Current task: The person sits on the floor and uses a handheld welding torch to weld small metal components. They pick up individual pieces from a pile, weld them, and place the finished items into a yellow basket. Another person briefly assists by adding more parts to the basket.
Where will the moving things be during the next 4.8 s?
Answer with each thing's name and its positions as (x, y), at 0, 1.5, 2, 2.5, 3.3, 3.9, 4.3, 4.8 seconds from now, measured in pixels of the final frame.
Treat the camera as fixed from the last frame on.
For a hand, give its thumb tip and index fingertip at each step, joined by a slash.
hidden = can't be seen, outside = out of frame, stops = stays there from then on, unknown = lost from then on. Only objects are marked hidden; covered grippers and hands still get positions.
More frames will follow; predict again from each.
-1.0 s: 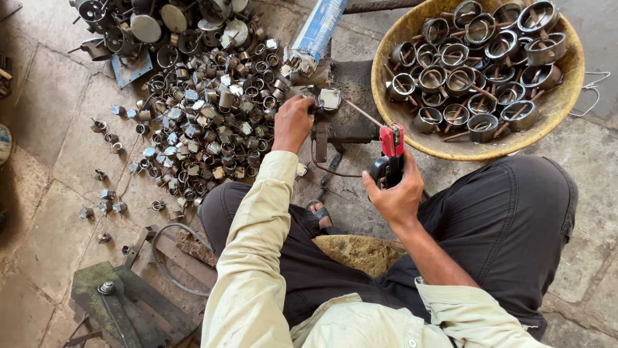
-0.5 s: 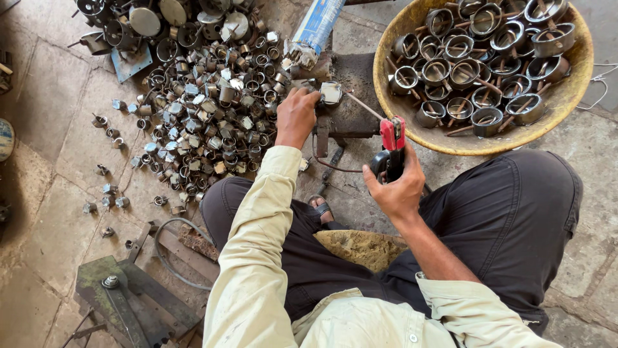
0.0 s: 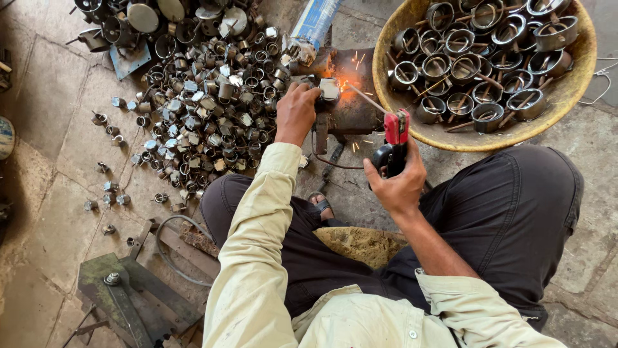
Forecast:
red and black welding electrode holder with rod: (395, 143) (388, 145) (389, 145) (411, 139) (464, 129) (528, 131) (526, 136) (455, 132)
small metal cup with flat silver plate: (328, 89) (327, 85) (327, 86) (326, 87) (324, 87) (262, 54) (213, 29) (213, 29)
left hand: (308, 100)/(319, 92) (309, 96)/(320, 90) (310, 96)/(319, 90) (309, 98)/(319, 90) (306, 101)/(310, 92) (356, 97)/(370, 74) (432, 78)/(452, 65) (327, 89)/(320, 82)
right hand: (367, 160)/(395, 133) (360, 160)/(385, 142) (362, 160)/(385, 141) (380, 149)/(403, 136) (441, 129)/(459, 119) (506, 127)/(533, 116) (500, 133)/(529, 121) (427, 135)/(453, 120)

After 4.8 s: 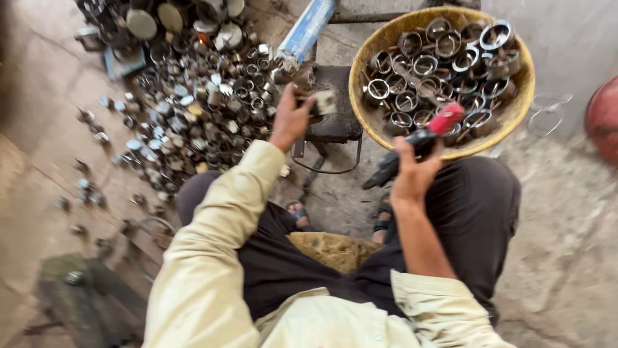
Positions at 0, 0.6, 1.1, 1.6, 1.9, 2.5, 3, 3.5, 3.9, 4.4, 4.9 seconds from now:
red and black welding electrode holder with rod: (424, 138) (370, 140) (367, 142) (365, 144) (364, 143) (360, 144) (368, 141) (375, 138) (366, 141) stops
small metal cup with square grey plate: (323, 102) (314, 98) stops
left hand: (313, 97)/(306, 90) (298, 106)/(298, 99) (292, 107)/(297, 99) (290, 104)/(298, 93) (292, 104)/(299, 96) (293, 103)/(301, 98) (294, 102)/(301, 98) (295, 102)/(302, 96) (295, 102)/(302, 96) (295, 102)/(299, 99) (300, 100)/(302, 97)
right hand: (399, 140)/(422, 128) (343, 157)/(374, 130) (343, 161)/(372, 129) (342, 162)/(371, 133) (341, 163)/(369, 133) (339, 163)/(364, 133) (344, 159)/(370, 131) (355, 154)/(367, 143) (345, 160)/(370, 131) (341, 161)/(363, 133) (343, 159)/(362, 140)

